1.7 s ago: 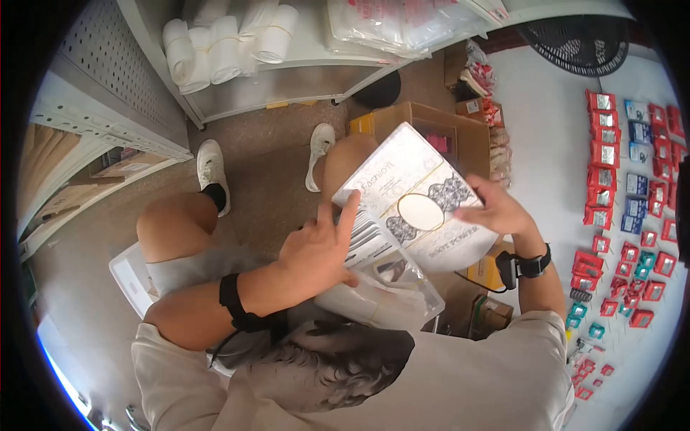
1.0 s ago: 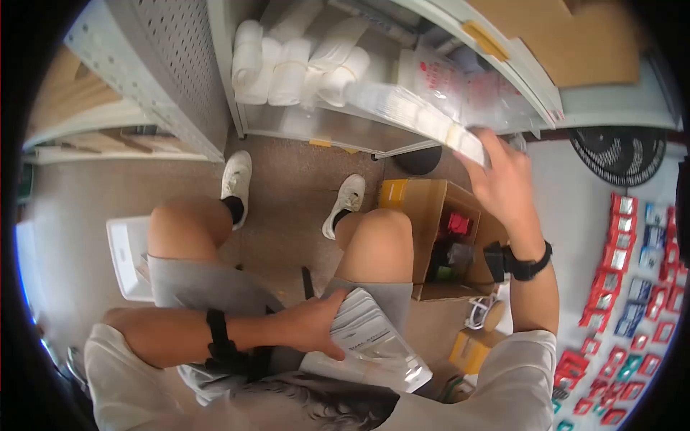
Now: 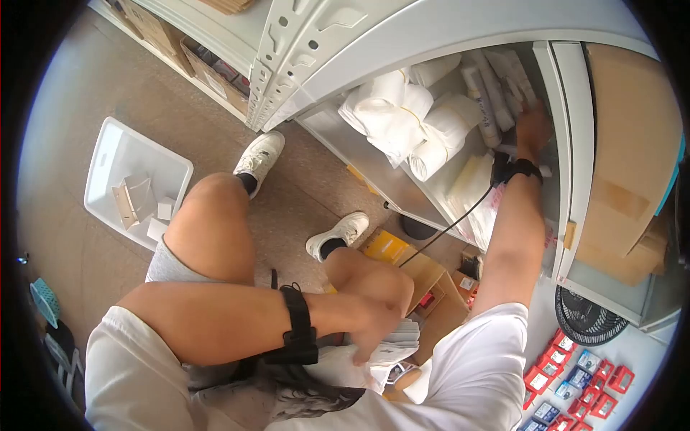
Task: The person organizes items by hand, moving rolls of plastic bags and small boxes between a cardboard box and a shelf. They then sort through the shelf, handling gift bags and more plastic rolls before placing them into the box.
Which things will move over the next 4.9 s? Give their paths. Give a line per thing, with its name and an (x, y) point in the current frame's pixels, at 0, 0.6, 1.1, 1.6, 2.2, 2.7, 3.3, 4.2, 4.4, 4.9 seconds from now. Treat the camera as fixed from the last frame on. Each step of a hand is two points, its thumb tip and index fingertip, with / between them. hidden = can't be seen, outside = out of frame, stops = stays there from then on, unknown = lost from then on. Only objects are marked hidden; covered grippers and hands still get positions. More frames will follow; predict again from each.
stack of white sock packaging bags: (397, 347) (402, 347) (402, 344) (401, 347) (408, 363) (444, 349) (476, 258) hidden hidden hidden
flat rubber-banded bundle of clear bags: (340, 369) (350, 366) (348, 366) (356, 374) (368, 379) (430, 359) (449, 256) (431, 223) (440, 226) (445, 225)
left hand: (354, 360)/(384, 322) (364, 355)/(398, 316) (359, 360)/(388, 322) (362, 364)/(391, 324) (381, 362)/(419, 327) (452, 297)/(450, 295) (451, 270)/(461, 236) (447, 234)/(434, 205) (454, 234)/(437, 204) (453, 244)/(442, 212)
right hand: (525, 104)/(539, 103) (524, 97)/(538, 91) (520, 99)/(534, 90) (511, 113)/(520, 91) (443, 340)/(432, 319) (438, 361)/(447, 341) (487, 264)/(488, 245) (525, 118)/(536, 109) (529, 101)/(541, 92) (519, 85)/(530, 78)

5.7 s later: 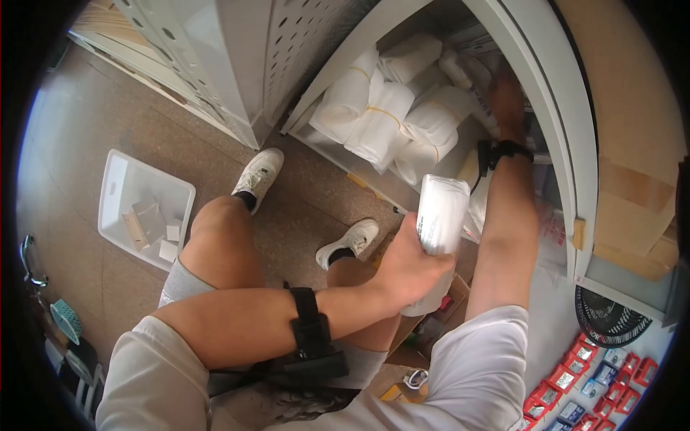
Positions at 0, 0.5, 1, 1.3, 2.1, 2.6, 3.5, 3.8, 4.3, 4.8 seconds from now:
flat rubber-banded bundle of clear bags: (438, 237) (437, 237) (434, 229) (435, 228) (439, 232) (438, 229) (460, 217) (456, 226) (523, 142) (520, 149)
left hand: (452, 254)/(434, 224) (452, 248)/(433, 219) (449, 242)/(432, 212) (450, 241)/(432, 210) (453, 245)/(434, 215) (452, 244)/(432, 213) (456, 247)/(454, 194) (457, 233)/(454, 203) (446, 226)/(428, 207) (448, 239)/(432, 221)
right hand: (493, 80)/(503, 64) (485, 96)/(493, 73) (484, 97)/(497, 69) (481, 102)/(491, 75) (484, 63)/(501, 42) (462, 71)/(464, 49) (470, 251)/(471, 218) (445, 258)/(460, 231) (537, 172)/(552, 170) (543, 152)/(555, 149)

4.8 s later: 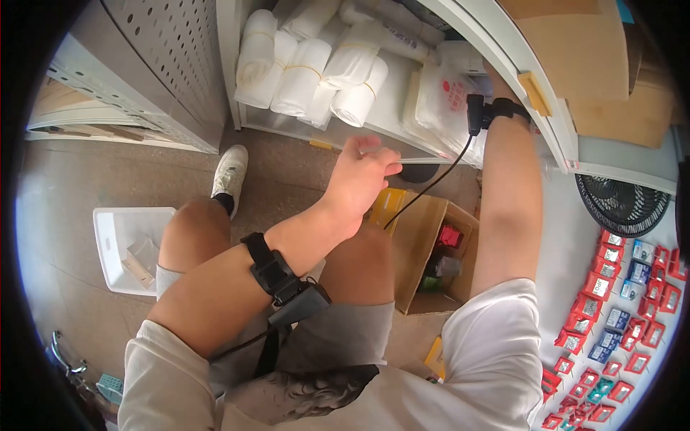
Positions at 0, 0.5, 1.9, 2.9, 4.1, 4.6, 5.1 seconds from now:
slim bag roll with black print: hidden hidden (514, 146) (412, 127) (409, 133) (410, 115) (439, 95)
left hand: (395, 152)/(379, 144) (397, 154)/(382, 149) (414, 174)/(397, 146) (410, 167)/(385, 154) (408, 171)/(386, 161) (406, 162)/(395, 144) (402, 165)/(382, 123)
right hand: (485, 51)/(499, 45) (486, 52)/(499, 47) (526, 183)/(536, 188) (460, 59)/(469, 49) (486, 62)/(498, 58) (450, 108)/(425, 110) (484, 85)/(478, 83)

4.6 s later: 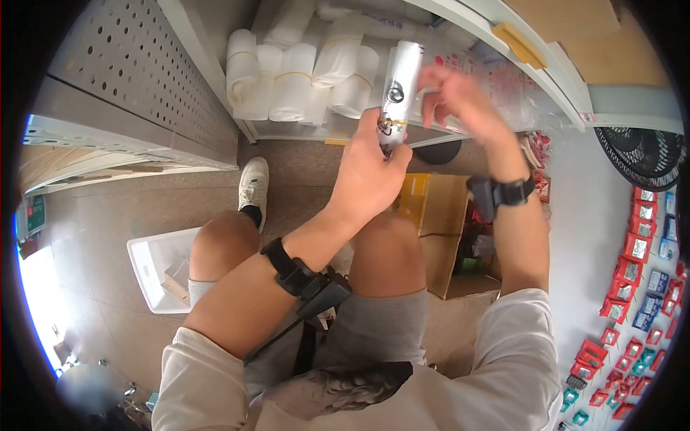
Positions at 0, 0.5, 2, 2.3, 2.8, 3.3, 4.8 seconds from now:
slim bag roll with black print: (399, 97) (432, 70) hidden hidden hidden hidden hidden
thin white plastic bag roll: (316, 106) (316, 106) (316, 106) (316, 106) (326, 103) (343, 132) hidden
left hand: (405, 144)/(391, 128) (403, 148)/(376, 110) (405, 155)/(385, 125) (341, 129)/(316, 140) (327, 118)/(326, 124) (351, 164)/(351, 150) (399, 197)/(388, 189)
right hand: (433, 80)/(413, 88) (474, 49)/(468, 49) (482, 40)/(485, 42) (423, 44)/(439, 31) (365, 102)/(336, 78) (370, 95)/(346, 78) (487, 48)/(493, 40)

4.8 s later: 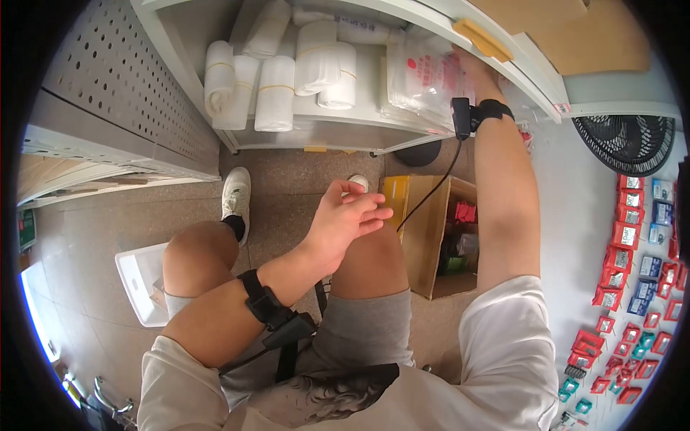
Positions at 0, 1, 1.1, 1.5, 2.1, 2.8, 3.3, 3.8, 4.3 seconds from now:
large white plastic bag roll: (317, 57) (311, 51) (320, 43) (228, 124) (254, 118) (282, 118) (290, 112) (302, 110) (311, 84)
white plastic bag roll: (340, 80) (340, 80) (340, 80) (345, 72) (349, 67) (354, 65) (347, 58) (365, 43) hidden
left hand: (373, 198)/(363, 190) (306, 125)/(291, 122) (305, 117)/(289, 118) (272, 111)/(263, 116) (285, 112)/(279, 118) (306, 127)/(284, 121) (315, 132)/(291, 120) (323, 134)/(298, 117) (323, 134)/(290, 106)
right hand: (461, 48)/(467, 40) (312, 60)/(339, 51) (322, 48)/(343, 45) (276, 37)/(287, 37) (340, 66)/(380, 34) (340, 68)/(368, 45) (342, 60)/(365, 22) (366, 37)/(399, 17) (308, 79)/(304, 37)

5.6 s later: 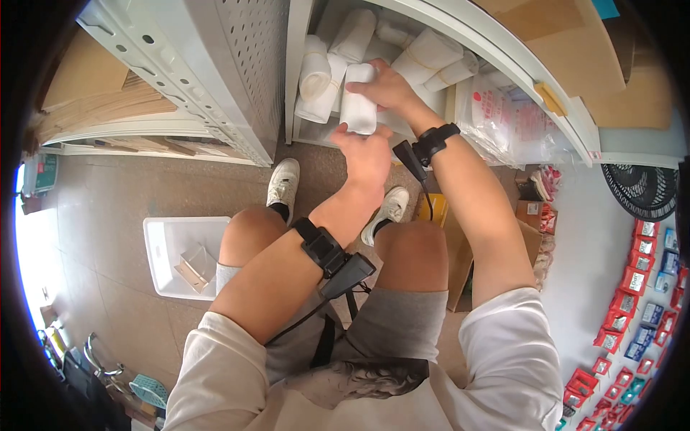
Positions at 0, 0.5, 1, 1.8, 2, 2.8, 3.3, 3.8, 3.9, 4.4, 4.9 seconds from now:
white plastic bag roll: (359, 99) (455, 97) (440, 85) (414, 68) (414, 68) hidden hidden hidden hidden hidden hidden
white plastic bag roll: (354, 36) (354, 36) (354, 36) (391, 42) (392, 47) (396, 48) (399, 49) (399, 49) (399, 49) hidden hidden
white plastic bag roll: (323, 97) (323, 97) (323, 97) (323, 97) (323, 97) (350, 49) (421, 77) (420, 86) (420, 86) hidden hidden
white plastic bag roll: (315, 69) (315, 69) (315, 69) (315, 69) (315, 69) (323, 89) (327, 85) (364, 86) (368, 87) (395, 86) (414, 56)
left hand: (389, 130)/(349, 128) (411, 138)/(374, 127) (404, 135)/(371, 131) (371, 116)/(350, 123) (368, 114)/(348, 122) (335, 107)/(306, 125) (335, 101)/(300, 104) (367, 98)/(341, 69) (375, 98)/(349, 69) (408, 103)/(383, 73) (404, 102)/(368, 48)
right hand: (347, 84)/(372, 67) (458, 95)/(476, 86) (400, 69)/(426, 55) (394, 24)/(398, 8) (403, 27)/(409, 12) (354, 52)/(376, 37) (443, 82)/(446, 62) (436, 70)/(445, 56) (432, 75)/(438, 53) (403, 97)/(385, 64) (421, 86)/(412, 62)

